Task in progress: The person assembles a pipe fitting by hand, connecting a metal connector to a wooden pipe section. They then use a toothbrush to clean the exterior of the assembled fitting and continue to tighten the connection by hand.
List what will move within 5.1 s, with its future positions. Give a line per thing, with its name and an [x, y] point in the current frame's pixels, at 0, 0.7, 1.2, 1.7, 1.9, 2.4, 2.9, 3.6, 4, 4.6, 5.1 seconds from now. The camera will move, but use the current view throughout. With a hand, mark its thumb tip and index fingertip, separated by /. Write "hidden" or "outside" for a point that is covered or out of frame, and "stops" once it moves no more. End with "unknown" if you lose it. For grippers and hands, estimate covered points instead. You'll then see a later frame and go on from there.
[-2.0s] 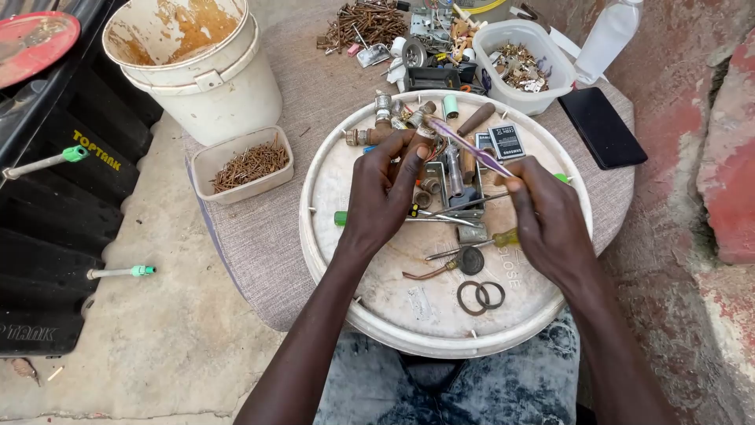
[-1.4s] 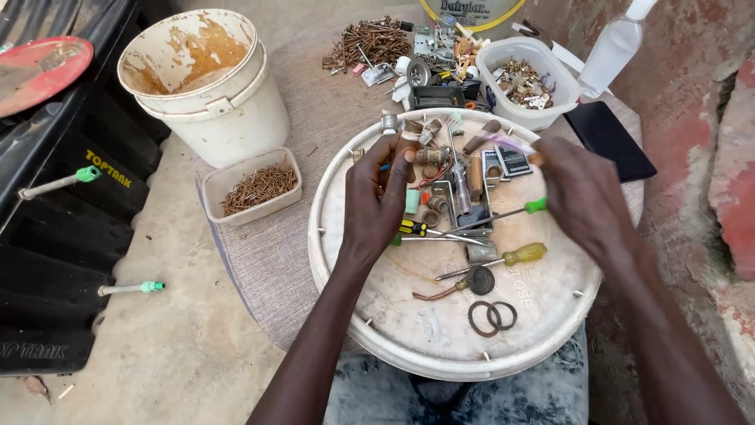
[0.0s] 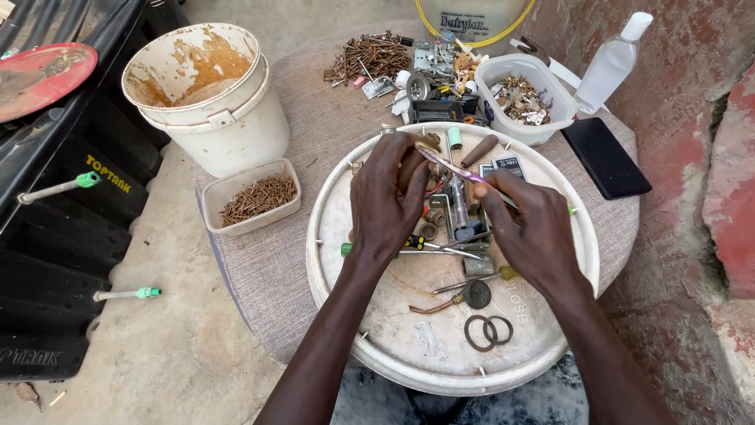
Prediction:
purple and white toothbrush: [465, 174] [459, 172] [445, 167] [439, 175] [476, 163] [513, 178] [513, 187] stops
long brown pipe section: [407, 163] [395, 166] [394, 165] [390, 168] [380, 167] [393, 167] [396, 167] [391, 163] [396, 165] [403, 194] [398, 195]
brass-toned threaded connector: [487, 188] [487, 188] [487, 188] [487, 188] [487, 188] [487, 188] [487, 188] [494, 182] [501, 170] [468, 182] [464, 182]
left hand: [425, 159]/[423, 148] [415, 158]/[412, 143] [415, 159]/[414, 160] [408, 161]/[405, 167] [398, 159]/[394, 158] [409, 160]/[402, 177] [406, 160]/[405, 181] [395, 161]/[400, 140] [410, 167]/[414, 152] [439, 194]/[452, 178] [440, 195]/[451, 181]
right hand: [478, 187]/[475, 206] [486, 183]/[476, 198] [462, 166]/[452, 199] [462, 182]/[461, 212] [502, 177]/[495, 198] [532, 181]/[531, 201] [529, 196]/[522, 191] [502, 194]/[487, 180] [501, 185]/[497, 160] [466, 193]/[455, 166] [461, 191]/[457, 169]

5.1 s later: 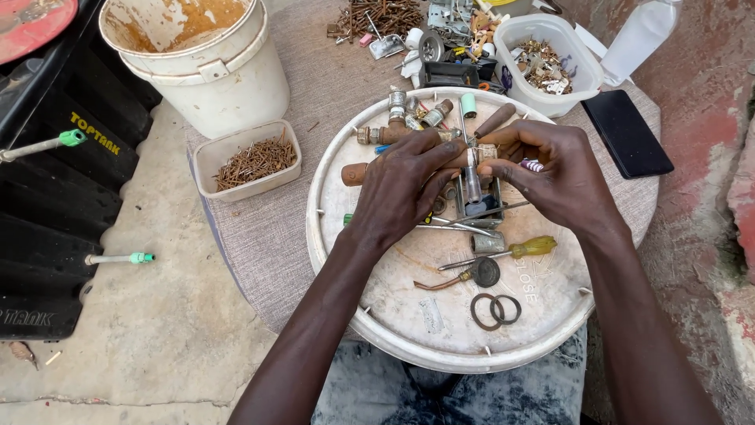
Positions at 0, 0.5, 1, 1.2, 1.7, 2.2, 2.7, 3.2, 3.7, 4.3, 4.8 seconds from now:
long brown pipe section: [410, 164] [406, 161] [408, 163] [408, 161] [409, 149] [433, 97] [427, 92] [431, 97] [426, 94] [427, 93] [463, 100]
brass-toned threaded connector: [486, 152] [480, 146] [481, 153] [484, 150] [483, 139] [507, 80] [502, 92] [505, 101] [501, 94] [505, 89] [521, 78]
left hand: [456, 167]/[469, 151] [452, 161]/[462, 145] [456, 165]/[468, 152] [455, 163]/[467, 150] [457, 147]/[468, 138] [475, 100]/[482, 91] [482, 96]/[484, 93] [485, 108]/[492, 103] [480, 102]/[484, 95] [480, 98]/[490, 90] [476, 114]/[473, 96]
right hand: [481, 163]/[478, 138] [483, 164]/[474, 130] [482, 143]/[484, 183] [482, 157]/[478, 139] [476, 147]/[476, 135] [492, 99]/[494, 73] [499, 102]/[496, 85] [516, 79]/[495, 122] [493, 104]/[488, 88] [487, 106]/[486, 81] [509, 92]/[506, 61]

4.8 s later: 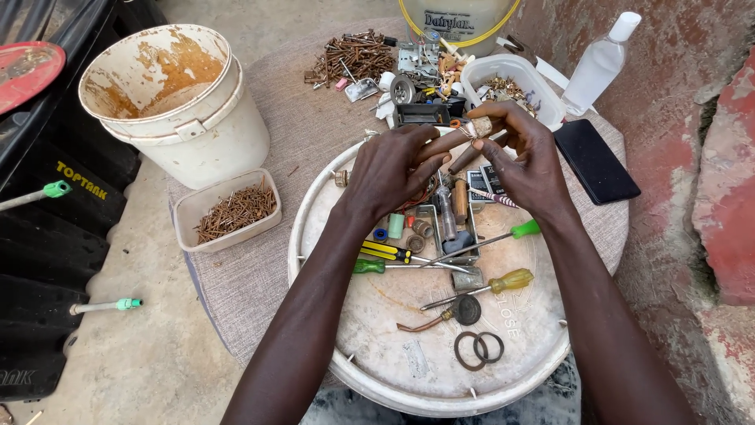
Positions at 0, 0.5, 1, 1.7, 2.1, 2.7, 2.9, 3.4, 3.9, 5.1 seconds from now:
long brown pipe section: [432, 145] [423, 135] [396, 111] [377, 124] [371, 124] stops
brass-toned threaded connector: [481, 126] [465, 111] [418, 71] [357, 66] [324, 90] [316, 96] [315, 101] [312, 100] [313, 101] [310, 95]
short grey metal connector: [422, 228] [422, 228] [422, 228] [419, 190] [417, 170] [428, 156] [426, 151] [428, 152] [425, 156] [424, 157]
left hand: [445, 158]/[441, 141] [432, 143]/[432, 138] [395, 114]/[398, 124] [368, 110]/[389, 99] [356, 107]/[366, 100] [361, 107]/[363, 105] [359, 108]/[361, 108] stops
right hand: [473, 137]/[468, 109] [473, 139]/[473, 100] [429, 212]/[429, 209] [433, 192]/[423, 179] [424, 181]/[422, 156] [428, 164]/[431, 147] [431, 160]/[431, 143] [429, 161]/[433, 141] [426, 162]/[425, 148] [421, 166]/[430, 157]

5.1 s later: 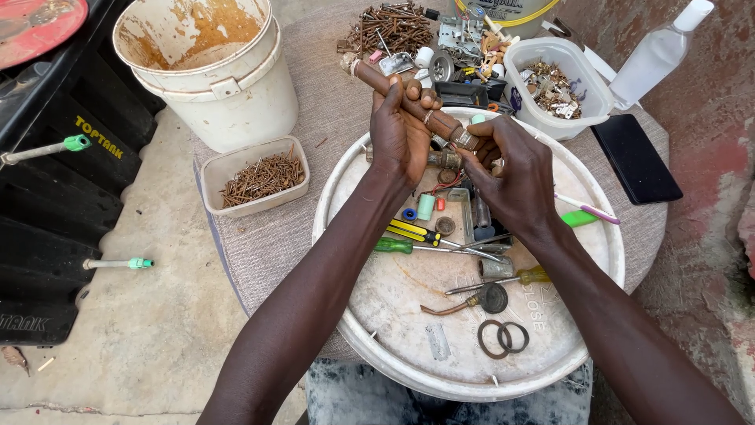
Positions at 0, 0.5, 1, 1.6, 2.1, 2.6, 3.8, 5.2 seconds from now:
brass-toned threaded connector: [349, 63] [347, 61] [347, 72] [352, 72] [351, 73] [350, 74] [342, 67] [335, 56]
left hand: [398, 77]/[398, 83] [397, 77]/[397, 84] [391, 77]/[394, 83] [395, 79]/[398, 87] [397, 80]/[399, 87] [398, 82]/[398, 87] [392, 77]/[394, 79] [385, 69]/[390, 77]
right hand: [461, 147]/[472, 138] [465, 147]/[464, 136] [465, 150]/[469, 130] [458, 143]/[481, 125] [471, 147]/[464, 129] [465, 142]/[467, 126] [452, 147]/[466, 132] [454, 142]/[476, 149]

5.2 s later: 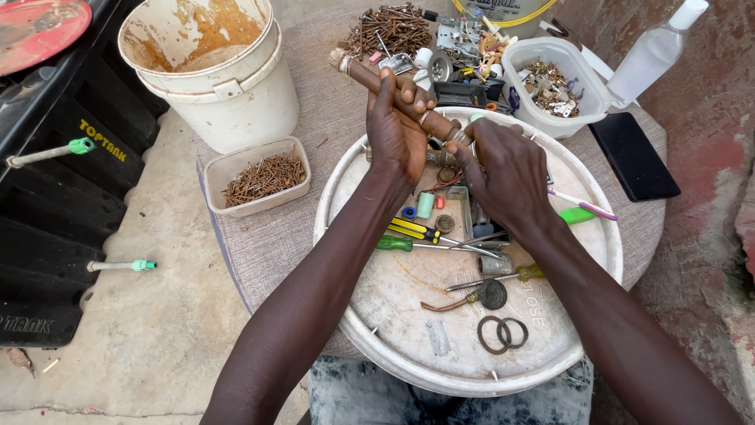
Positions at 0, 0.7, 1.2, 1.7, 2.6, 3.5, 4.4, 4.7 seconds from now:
long brown pipe section: [396, 97] [395, 111] [420, 90] [427, 117] [388, 131] [378, 137] stops
brass-toned threaded connector: [339, 59] [338, 74] [359, 53] [345, 91] [321, 154] [316, 151] stops
short grey metal connector: [459, 139] [453, 154] hidden hidden [447, 111] [446, 121] stops
silver coupling with rusty stub: hidden [448, 135] [448, 135] [448, 135] [477, 117] stops
left hand: [387, 71]/[392, 79] [378, 69]/[395, 103] [408, 66]/[411, 64] [406, 135]/[385, 47] [391, 143]/[400, 129] [402, 144]/[398, 131] stops
right hand: [455, 142]/[477, 148] [444, 159]/[469, 162] [487, 122]/[486, 155] [503, 122]/[499, 154] [473, 130]/[465, 120] [479, 134]/[472, 106] stops

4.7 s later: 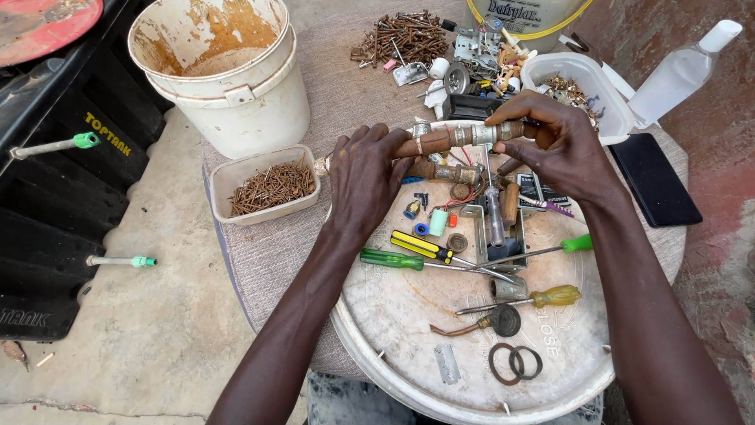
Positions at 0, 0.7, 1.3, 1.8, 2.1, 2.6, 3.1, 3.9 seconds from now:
long brown pipe section: [387, 152] [389, 152] [389, 151] [410, 125] [413, 120] [410, 122] stops
brass-toned threaded connector: [322, 166] [323, 169] [324, 169] [344, 135] [349, 130] [346, 129] stops
short grey metal connector: [461, 136] [462, 134] [462, 131] [481, 114] [483, 110] [481, 118] stops
silver coupling with rusty stub: [495, 131] [495, 127] [496, 126] [516, 114] [518, 108] [512, 115] [503, 123] [509, 121]
left hand: [414, 158]/[410, 145] [415, 157]/[410, 142] [415, 157]/[413, 143] [464, 133]/[471, 108] [470, 126]/[474, 108] [467, 134]/[472, 113] stops
right hand: [496, 146]/[485, 121] [496, 141]/[484, 117] [495, 140]/[486, 111] [500, 131]/[498, 97] [504, 125]/[497, 95] [501, 129]/[494, 106] [501, 124]/[485, 117] [495, 142]/[494, 111]

